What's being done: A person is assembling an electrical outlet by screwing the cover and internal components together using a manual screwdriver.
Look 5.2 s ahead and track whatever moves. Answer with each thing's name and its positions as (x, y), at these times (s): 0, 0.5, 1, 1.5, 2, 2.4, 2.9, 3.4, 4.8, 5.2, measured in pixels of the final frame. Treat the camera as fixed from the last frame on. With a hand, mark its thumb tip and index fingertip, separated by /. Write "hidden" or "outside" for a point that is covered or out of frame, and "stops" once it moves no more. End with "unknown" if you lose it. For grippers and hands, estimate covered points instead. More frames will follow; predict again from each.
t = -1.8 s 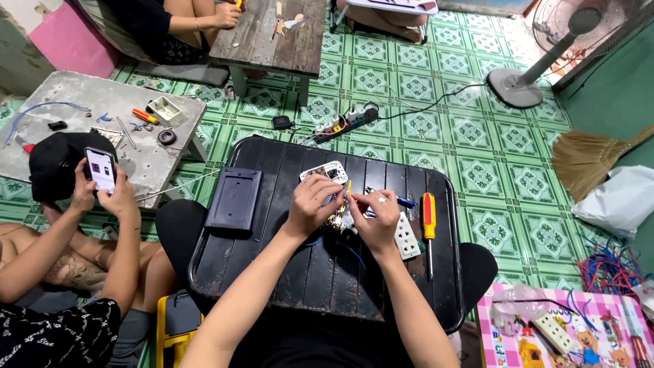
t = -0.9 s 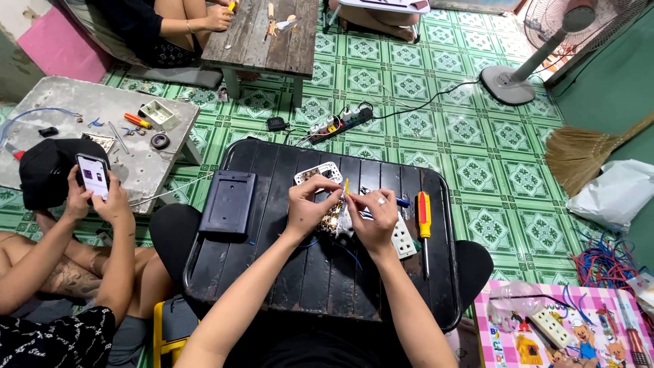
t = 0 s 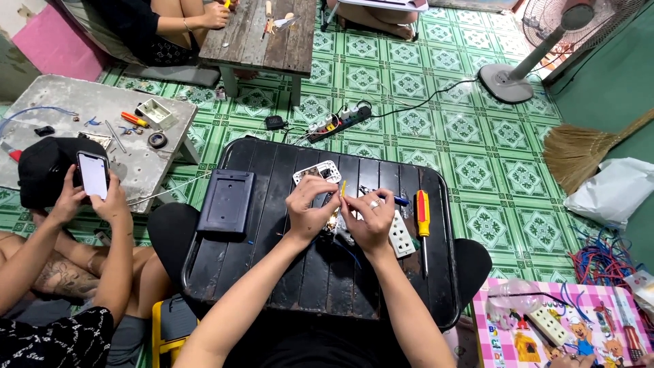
left hand: (340, 188)/(339, 190) (336, 187)/(337, 189) (338, 186)/(339, 184) (336, 187)/(339, 188) (335, 187)/(336, 186) (335, 187)/(337, 185) (340, 187)/(337, 180) (339, 187)/(337, 176) (341, 192)/(333, 171) (341, 194)/(330, 173)

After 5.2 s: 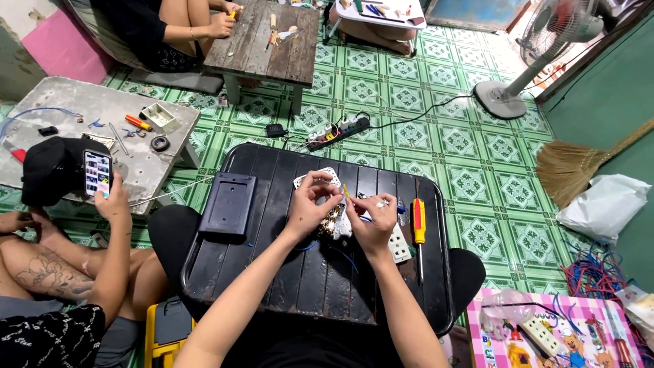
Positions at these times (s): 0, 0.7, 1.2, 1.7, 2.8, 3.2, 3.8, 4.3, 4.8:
left hand: (343, 199)/(332, 178) (345, 196)/(339, 189) (342, 193)/(339, 194) (338, 193)/(338, 195) (334, 191)/(337, 183) stops

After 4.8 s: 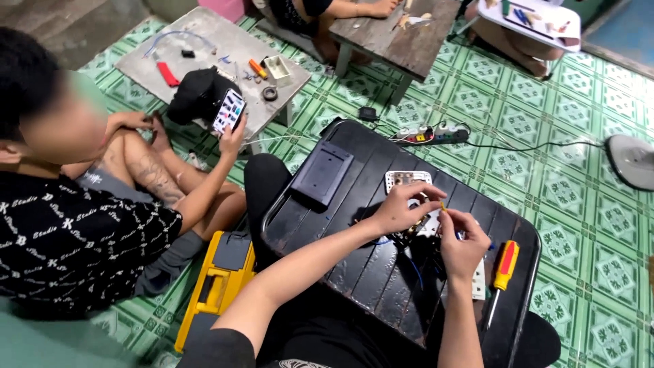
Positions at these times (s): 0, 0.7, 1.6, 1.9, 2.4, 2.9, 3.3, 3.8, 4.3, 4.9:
left hand: (443, 203)/(446, 194) (443, 204)/(446, 192) (443, 206)/(445, 202) (445, 208)/(446, 203) (443, 213)/(444, 211) (445, 218)/(449, 216) (446, 223)/(447, 219) (446, 220)/(446, 219) (444, 220)/(445, 216) (442, 213)/(443, 209)

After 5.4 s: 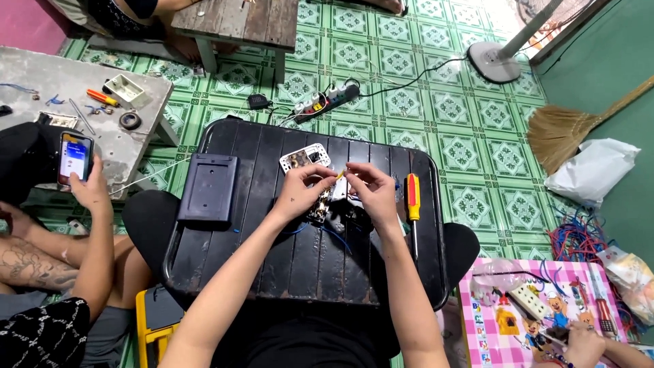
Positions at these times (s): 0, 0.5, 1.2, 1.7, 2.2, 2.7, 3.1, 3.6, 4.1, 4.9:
short yellow wire: (340, 175) (339, 181) (335, 182) (337, 186) (336, 187) (337, 186) (332, 195) stops
left hand: (337, 178)/(337, 173) (320, 184)/(320, 182) (328, 208)/(323, 186) (320, 201)/(328, 185) (321, 201)/(321, 197) (317, 190)/(320, 185) (315, 186)/(319, 181) (313, 188)/(317, 183) (335, 213)/(325, 186) (330, 214)/(332, 186)
right hand: (346, 174)/(346, 163) (344, 177)/(346, 170) (343, 183)/(343, 175) (345, 182)/(343, 176) (342, 184)/(341, 177) (342, 184)/(340, 178) (334, 189)/(333, 182) (338, 187)/(340, 180) (345, 187)/(345, 178) (341, 191)/(339, 183)

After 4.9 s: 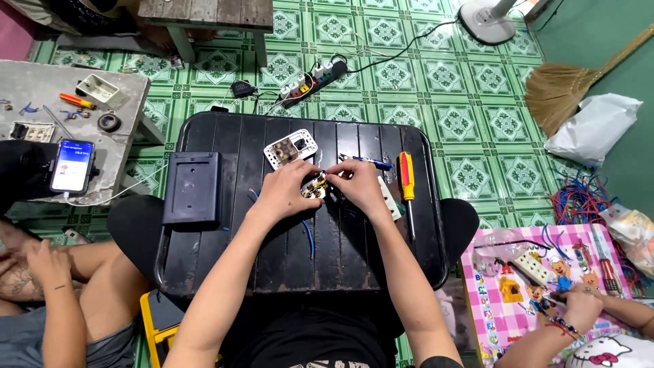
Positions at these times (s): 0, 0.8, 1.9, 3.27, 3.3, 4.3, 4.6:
left hand: (319, 203)/(319, 174) (322, 198)/(313, 186) (322, 188)/(318, 184) (321, 173)/(323, 172) (321, 173)/(322, 171) (314, 180)/(311, 181) (314, 181)/(313, 183)

